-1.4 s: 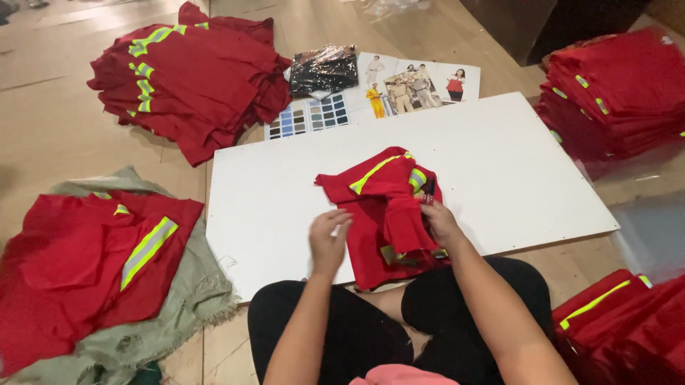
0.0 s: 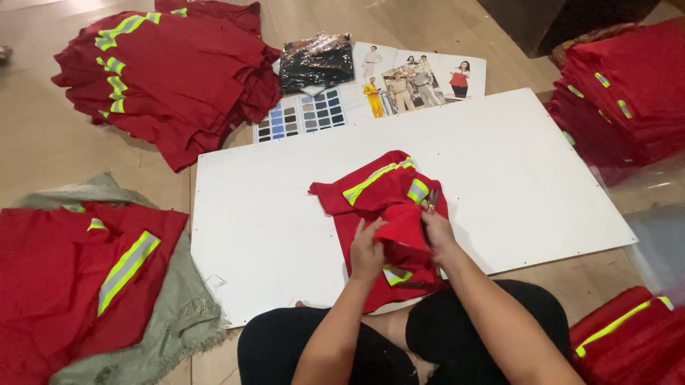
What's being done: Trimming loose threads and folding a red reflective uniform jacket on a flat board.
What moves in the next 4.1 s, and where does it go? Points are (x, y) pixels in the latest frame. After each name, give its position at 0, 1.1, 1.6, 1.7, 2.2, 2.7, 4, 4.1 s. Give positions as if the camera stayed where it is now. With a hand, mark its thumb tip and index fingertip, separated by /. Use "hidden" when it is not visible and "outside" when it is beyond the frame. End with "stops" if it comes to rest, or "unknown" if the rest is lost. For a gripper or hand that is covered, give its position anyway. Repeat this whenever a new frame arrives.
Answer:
small black thread snips: (432, 201) (403, 216) (404, 214) (402, 214) (393, 232) (385, 238) (392, 238) (410, 214)
left hand: (377, 241)/(387, 223) (388, 235)/(378, 228) (384, 229)/(381, 225) (380, 229)/(379, 223) (370, 232)/(375, 230) (378, 241)/(382, 245) (375, 224)/(377, 224) (359, 218)/(362, 217)
right hand: (418, 210)/(418, 208) (395, 232)/(399, 233) (393, 231)/(396, 233) (393, 230)/(396, 233) (399, 229)/(395, 238) (395, 240)/(395, 249) (380, 247)/(386, 247) (399, 223)/(400, 224)

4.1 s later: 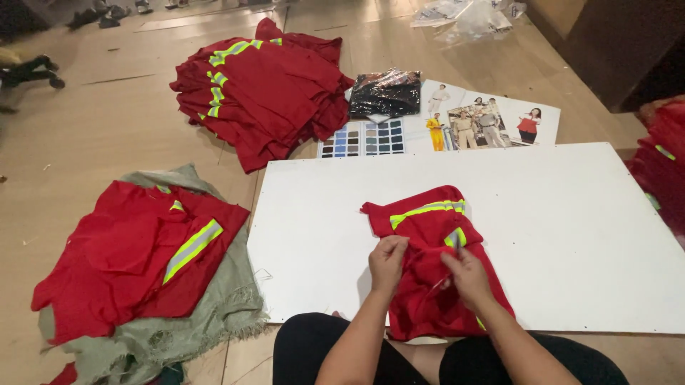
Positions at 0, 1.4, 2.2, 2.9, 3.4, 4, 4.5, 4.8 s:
small black thread snips: (457, 247) (444, 255) (451, 251) (427, 268) (428, 270) (452, 253) (432, 271) (431, 271)
left hand: (406, 242)/(408, 242) (430, 271)/(420, 254) (432, 283)/(429, 266) (427, 283)/(427, 277) (425, 285)/(426, 278) (424, 280)/(426, 275) stops
right hand: (444, 254)/(445, 255) (430, 260)/(432, 254) (440, 266)/(437, 259) (431, 273)/(432, 272) (430, 277)/(430, 274) (440, 260)/(438, 266) (434, 276)/(437, 277) (433, 273)/(436, 275)

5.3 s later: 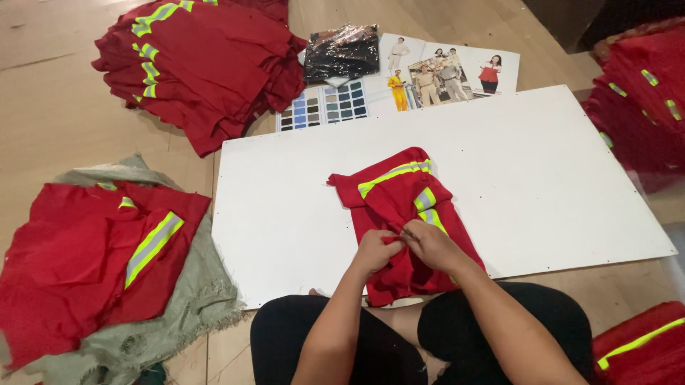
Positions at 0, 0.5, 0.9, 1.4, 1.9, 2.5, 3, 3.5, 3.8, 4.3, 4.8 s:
small black thread snips: (402, 235) (403, 233) (407, 229) (409, 228) (412, 228) (409, 233) (405, 233) (404, 232) (415, 224) (411, 229) (406, 232)

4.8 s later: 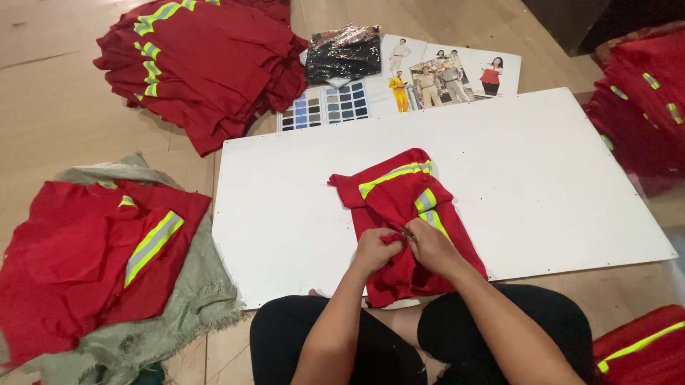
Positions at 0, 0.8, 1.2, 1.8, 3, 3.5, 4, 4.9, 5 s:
red jacket with reflective stripes: (405, 224) (429, 230) (456, 251) (456, 251) (396, 221) (385, 223) stops
small black thread snips: (406, 232) (615, 243) (632, 267) (621, 274) hidden (414, 212) (403, 214) (399, 216) (396, 219)
left hand: (401, 247)/(401, 238) (413, 246)/(412, 237) (492, 257)/(492, 251) (579, 283)/(557, 231) (375, 199)/(373, 193) (396, 211)/(388, 194) (342, 209)/(320, 209) (374, 217)/(366, 200) (373, 221)/(367, 206)
right hand: (409, 239)/(410, 235) (593, 258)/(596, 264) (615, 286)/(619, 285) (616, 287)/(608, 271) (392, 224)/(396, 206) (394, 214)/(393, 217) (387, 221)/(389, 218) (379, 220)/(377, 215) (379, 220)/(378, 216)

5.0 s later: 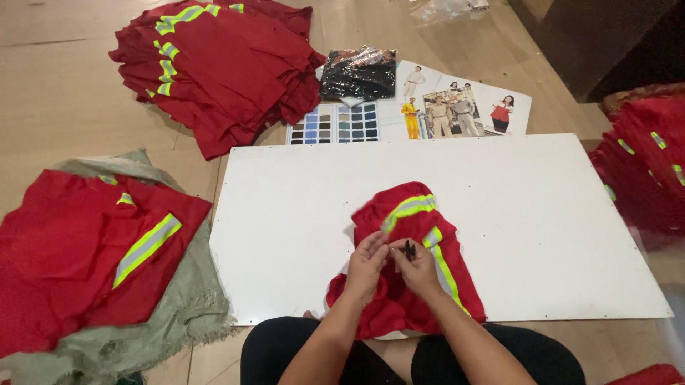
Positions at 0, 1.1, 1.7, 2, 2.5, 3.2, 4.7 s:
small black thread snips: (409, 250) (432, 235) (466, 220) (459, 222) (417, 247) (435, 234) (417, 241)
left hand: (385, 250)/(379, 232) (408, 252)/(407, 250) (362, 220)/(365, 222) (371, 222)/(375, 228) (371, 223)/(377, 230) (367, 221)/(375, 228) (402, 242)/(404, 236)
right hand: (391, 249)/(390, 244) (415, 238)/(421, 243) (451, 218)/(450, 222) (443, 223)/(442, 219) (397, 256)/(399, 238) (415, 238)/(413, 236) (409, 243)/(408, 244)

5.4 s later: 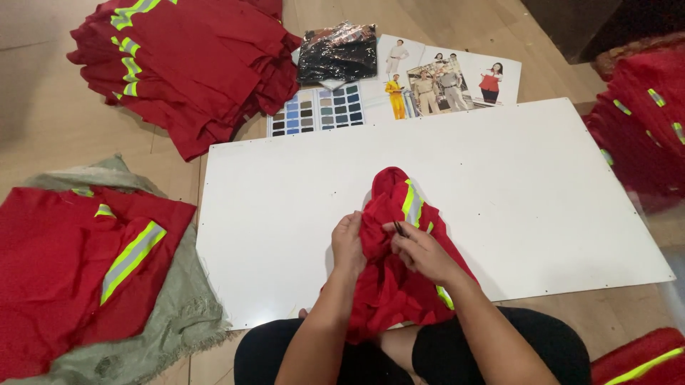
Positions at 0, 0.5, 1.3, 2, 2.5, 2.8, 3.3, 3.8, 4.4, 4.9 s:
small black thread snips: (400, 230) (387, 233) (389, 233) (387, 233) (388, 233) (389, 233) (396, 230) (414, 227) stops
left hand: (355, 212)/(361, 218) (362, 214)/(363, 222) (370, 216)/(371, 227) (367, 216)/(366, 226) (370, 217)/(369, 227) (371, 218)/(372, 227) (373, 219)/(373, 229) (387, 227)/(384, 223) (400, 248)/(397, 242) (400, 248)/(401, 246)
right hand: (399, 237)/(386, 231) (396, 236)/(385, 240) (396, 233)/(388, 238) (395, 234)/(389, 242) (397, 233)/(393, 241) (397, 233)/(392, 241) (403, 227)/(398, 236) (399, 234)/(401, 229) (401, 241)/(403, 240) (405, 234)/(404, 241)

